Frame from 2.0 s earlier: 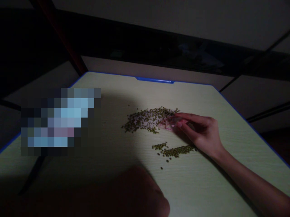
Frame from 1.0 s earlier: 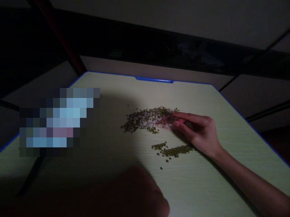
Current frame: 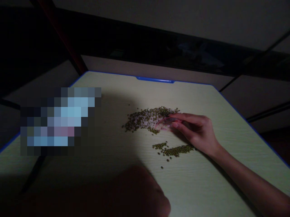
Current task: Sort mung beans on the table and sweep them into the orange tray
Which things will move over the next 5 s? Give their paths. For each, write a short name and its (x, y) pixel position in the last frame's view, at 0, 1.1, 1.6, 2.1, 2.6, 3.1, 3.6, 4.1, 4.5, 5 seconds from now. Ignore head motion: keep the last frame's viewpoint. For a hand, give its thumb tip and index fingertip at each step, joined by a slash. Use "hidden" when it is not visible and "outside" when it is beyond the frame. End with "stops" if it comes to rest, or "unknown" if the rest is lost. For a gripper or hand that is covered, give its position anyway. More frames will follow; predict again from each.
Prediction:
transparent pink plastic scraper: (166, 124) (165, 124) (164, 124) (163, 125) (160, 126) (159, 124) stops
right hand: (172, 124)/(166, 118) (171, 123)/(166, 117) (170, 124)/(165, 118) (169, 125)/(163, 119) (168, 126)/(160, 121) (165, 123)/(159, 119) (166, 124)/(160, 119) (169, 124)/(163, 117) stops

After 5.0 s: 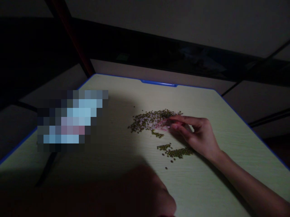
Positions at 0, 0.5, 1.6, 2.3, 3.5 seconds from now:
left hand: outside/(178, 206) outside outside/(179, 205) outside/(175, 205) outside/(177, 204)

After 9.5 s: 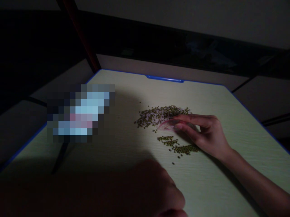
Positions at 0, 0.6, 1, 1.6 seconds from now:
transparent pink plastic scraper: (169, 125) (164, 128) (163, 132) (167, 145)
left hand: (184, 214)/outside (181, 216)/outside (181, 214)/(159, 214) (173, 214)/(157, 216)
right hand: (177, 125)/(169, 120) (173, 126)/(163, 123) (173, 130)/(161, 128) (174, 142)/(163, 140)

